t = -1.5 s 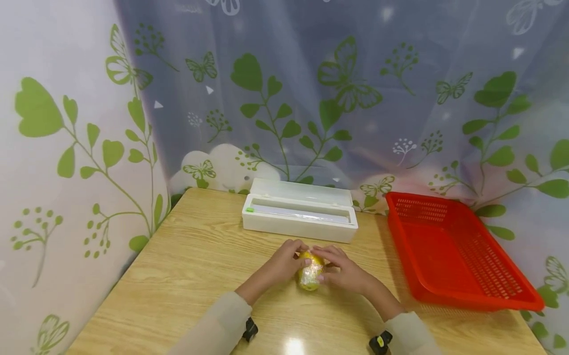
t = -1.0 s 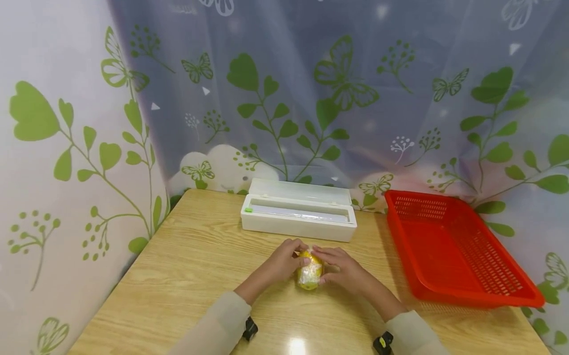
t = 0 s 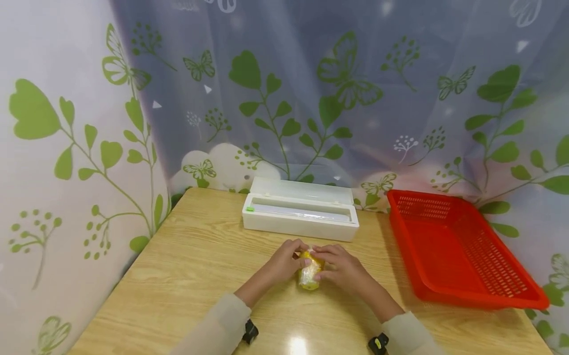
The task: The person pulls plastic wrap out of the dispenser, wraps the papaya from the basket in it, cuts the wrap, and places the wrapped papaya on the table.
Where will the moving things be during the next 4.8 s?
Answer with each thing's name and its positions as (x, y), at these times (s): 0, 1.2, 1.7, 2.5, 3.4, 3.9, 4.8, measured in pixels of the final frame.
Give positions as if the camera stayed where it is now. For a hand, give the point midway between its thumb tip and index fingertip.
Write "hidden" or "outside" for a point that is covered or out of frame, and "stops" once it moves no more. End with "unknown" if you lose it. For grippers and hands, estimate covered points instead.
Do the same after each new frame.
left hand: (309, 252) (315, 256) (314, 256) (315, 252) (315, 250) (313, 250) (292, 256)
right hand: (311, 260) (317, 255) (314, 256) (317, 253) (315, 251) (316, 249) (313, 258)

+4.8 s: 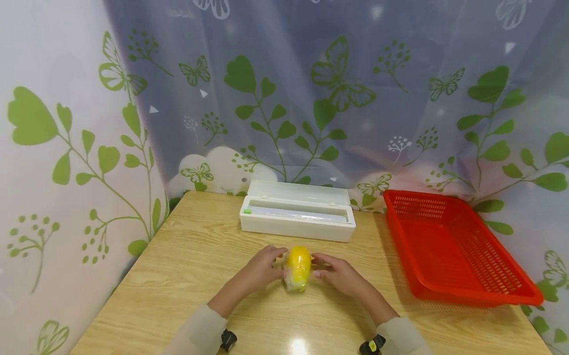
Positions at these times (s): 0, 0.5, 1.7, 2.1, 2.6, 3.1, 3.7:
left hand: (289, 257) (288, 256) (288, 258) (293, 256) (299, 257) stops

